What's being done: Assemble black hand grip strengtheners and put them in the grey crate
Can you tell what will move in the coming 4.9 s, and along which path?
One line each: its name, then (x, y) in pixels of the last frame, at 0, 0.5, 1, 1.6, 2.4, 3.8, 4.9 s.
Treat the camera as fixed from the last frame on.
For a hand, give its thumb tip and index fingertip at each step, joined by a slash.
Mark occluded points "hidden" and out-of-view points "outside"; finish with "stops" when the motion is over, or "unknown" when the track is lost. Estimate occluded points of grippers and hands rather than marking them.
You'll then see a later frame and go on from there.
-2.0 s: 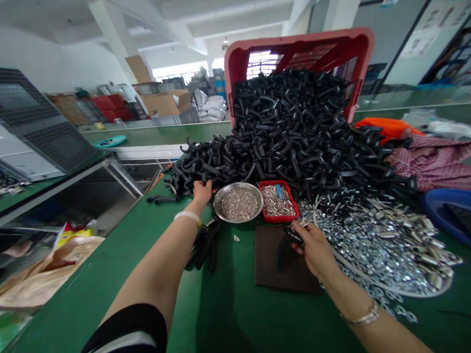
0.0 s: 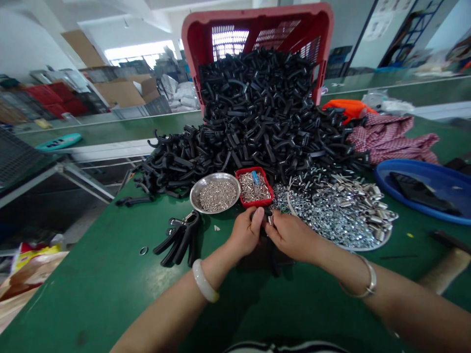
black grip strengthener body with spring: (272, 241) (264, 209) (264, 228) (264, 232) (269, 232) (269, 231) (269, 228)
black hooked plastic handle: (260, 227) (258, 204) (259, 214) (253, 217) (263, 217) stops
wooden-handled hammer: (446, 272) (446, 272) (446, 272) (446, 272) (446, 272) (446, 272) (398, 251)
left hand: (262, 207)/(265, 219) (272, 220)/(258, 198) (270, 249)/(260, 212) (249, 193)/(248, 191) (265, 217)/(262, 217) (273, 255)/(267, 211) (276, 253)/(266, 212)
right hand: (265, 220)/(269, 223) (264, 201)/(264, 210) (262, 193)/(266, 197) (257, 187)/(257, 188) (284, 220)/(281, 217) (289, 229)/(278, 221) (396, 294)/(396, 256)

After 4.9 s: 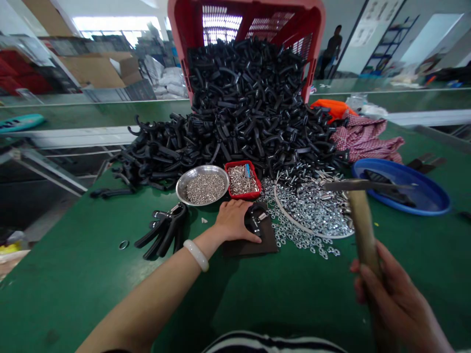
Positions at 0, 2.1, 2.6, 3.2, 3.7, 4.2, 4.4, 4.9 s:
black grip strengthener body with spring: (255, 220) (248, 224) (250, 218) (250, 219) (250, 221) (250, 220) (250, 220) (240, 228)
black hooked plastic handle: (250, 211) (238, 213) (242, 210) (241, 214) (241, 213) stops
wooden-handled hammer: (365, 235) (376, 260) stops
small blue-handled tool: (247, 172) (247, 172) (246, 170) (258, 154) (269, 209) (272, 202) (271, 203) (257, 203)
left hand: (261, 242)/(253, 204) (245, 194)/(239, 213) (253, 226)/(241, 198) (252, 226)/(243, 199) (249, 225)/(243, 200) (249, 226)/(242, 200) (248, 227)/(242, 200) (237, 213)/(242, 200)
right hand: (360, 272)/(363, 241) (256, 211)/(257, 209) (247, 176)/(248, 174) (247, 167)/(248, 160) (254, 211)/(258, 209) (257, 206)/(260, 205) (256, 207)/(259, 207) (248, 211)/(253, 207)

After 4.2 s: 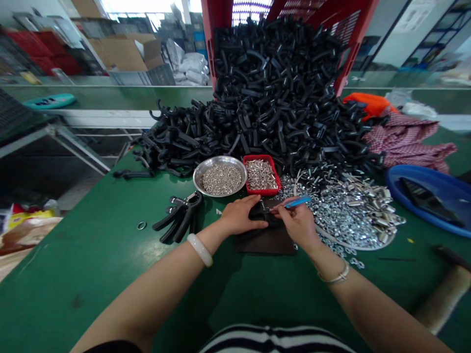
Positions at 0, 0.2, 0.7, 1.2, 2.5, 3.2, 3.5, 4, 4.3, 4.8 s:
black grip strengthener body with spring: (268, 219) (268, 218) (257, 225) (262, 224) stops
small blue-handled tool: (296, 203) (295, 203) (279, 202) (293, 201) (295, 174) (260, 163) stops
left hand: (268, 225)/(261, 196) (267, 226)/(260, 197) (255, 210)/(261, 197) (256, 210)/(260, 196) (256, 210)/(258, 195) (225, 184)/(223, 184) (223, 183)/(223, 183) (227, 188)/(225, 187) (229, 186)/(227, 186) (233, 184)/(233, 183)
right hand: (278, 205)/(281, 204) (278, 206)/(281, 206) (268, 210)/(273, 206) (274, 204)/(281, 202) (277, 179)/(280, 178) unknown

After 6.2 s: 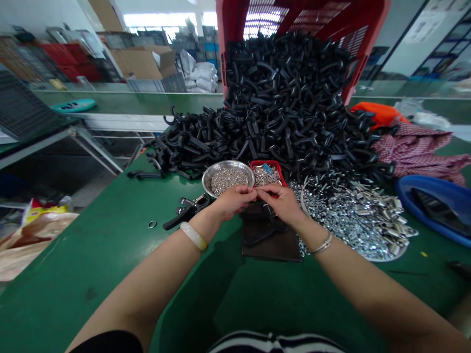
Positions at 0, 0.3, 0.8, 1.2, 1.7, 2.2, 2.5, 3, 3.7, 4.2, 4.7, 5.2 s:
black grip strengthener body with spring: (269, 227) (269, 227) (264, 225) (263, 226) (261, 226) (261, 226) (270, 225) (276, 225) (277, 226) stops
black hooked plastic handle: (255, 216) (255, 216) (258, 215) (257, 214) (256, 215) (256, 216) (265, 219) (270, 219) stops
wooden-handled hammer: (464, 299) (464, 299) (464, 299) (464, 299) (464, 299) (464, 299) (464, 299) (464, 299) (464, 299) (464, 299) outside (336, 255)
left hand: (260, 192)/(257, 197) (261, 192)/(262, 198) (259, 211)/(258, 211) (256, 213)/(255, 211) (255, 214)/(254, 212) (257, 213)/(260, 209) (271, 216)/(282, 201) (269, 217)/(285, 207) (270, 221)/(286, 214) (265, 221)/(274, 219) (273, 236)/(277, 222) (270, 236)/(275, 221)
right hand: (258, 191)/(255, 190) (267, 196)/(265, 197) (275, 218)/(271, 218) (274, 217)/(272, 219) (275, 219)/(270, 218) (279, 231)/(270, 218) (284, 234)/(277, 220) (286, 235)/(278, 223) (286, 234)/(278, 221) (319, 244)/(311, 227) (466, 335)/outside (364, 300)/(358, 265)

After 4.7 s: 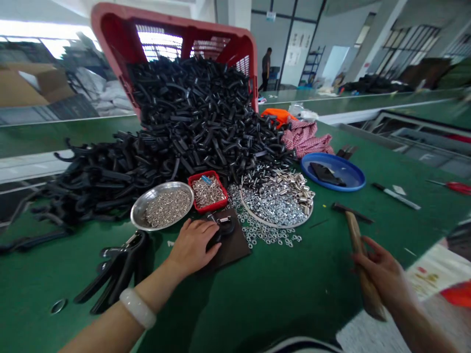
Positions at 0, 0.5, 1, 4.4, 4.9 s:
wooden-handled hammer: (361, 255) (265, 235) (259, 233) (334, 238) (334, 238)
left hand: (218, 241)/(220, 227) (216, 242)/(219, 226) (215, 242)/(219, 226) (193, 158)/(188, 147) (210, 154)/(210, 145)
right hand: (344, 249)/(354, 235) (290, 260)/(279, 236) (290, 255)/(272, 233) unknown

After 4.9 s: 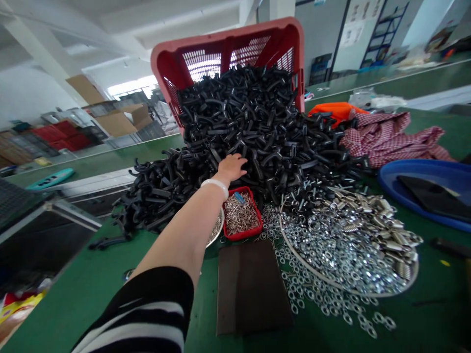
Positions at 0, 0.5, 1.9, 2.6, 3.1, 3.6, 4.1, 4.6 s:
black plastic grip handle: hidden (225, 173) (293, 240) (300, 233) (321, 233) (319, 269) (331, 279) (330, 277)
small metal spring: hidden hidden hidden (349, 213) (345, 224) (386, 252) (376, 279) (369, 278)
left hand: (243, 171)/(243, 160) (232, 179)/(226, 168) (307, 254)/(301, 246) (319, 244)/(312, 231) (348, 237)/(343, 235) (325, 275)/(318, 265) (318, 278)/(318, 269) (316, 273)/(318, 264)

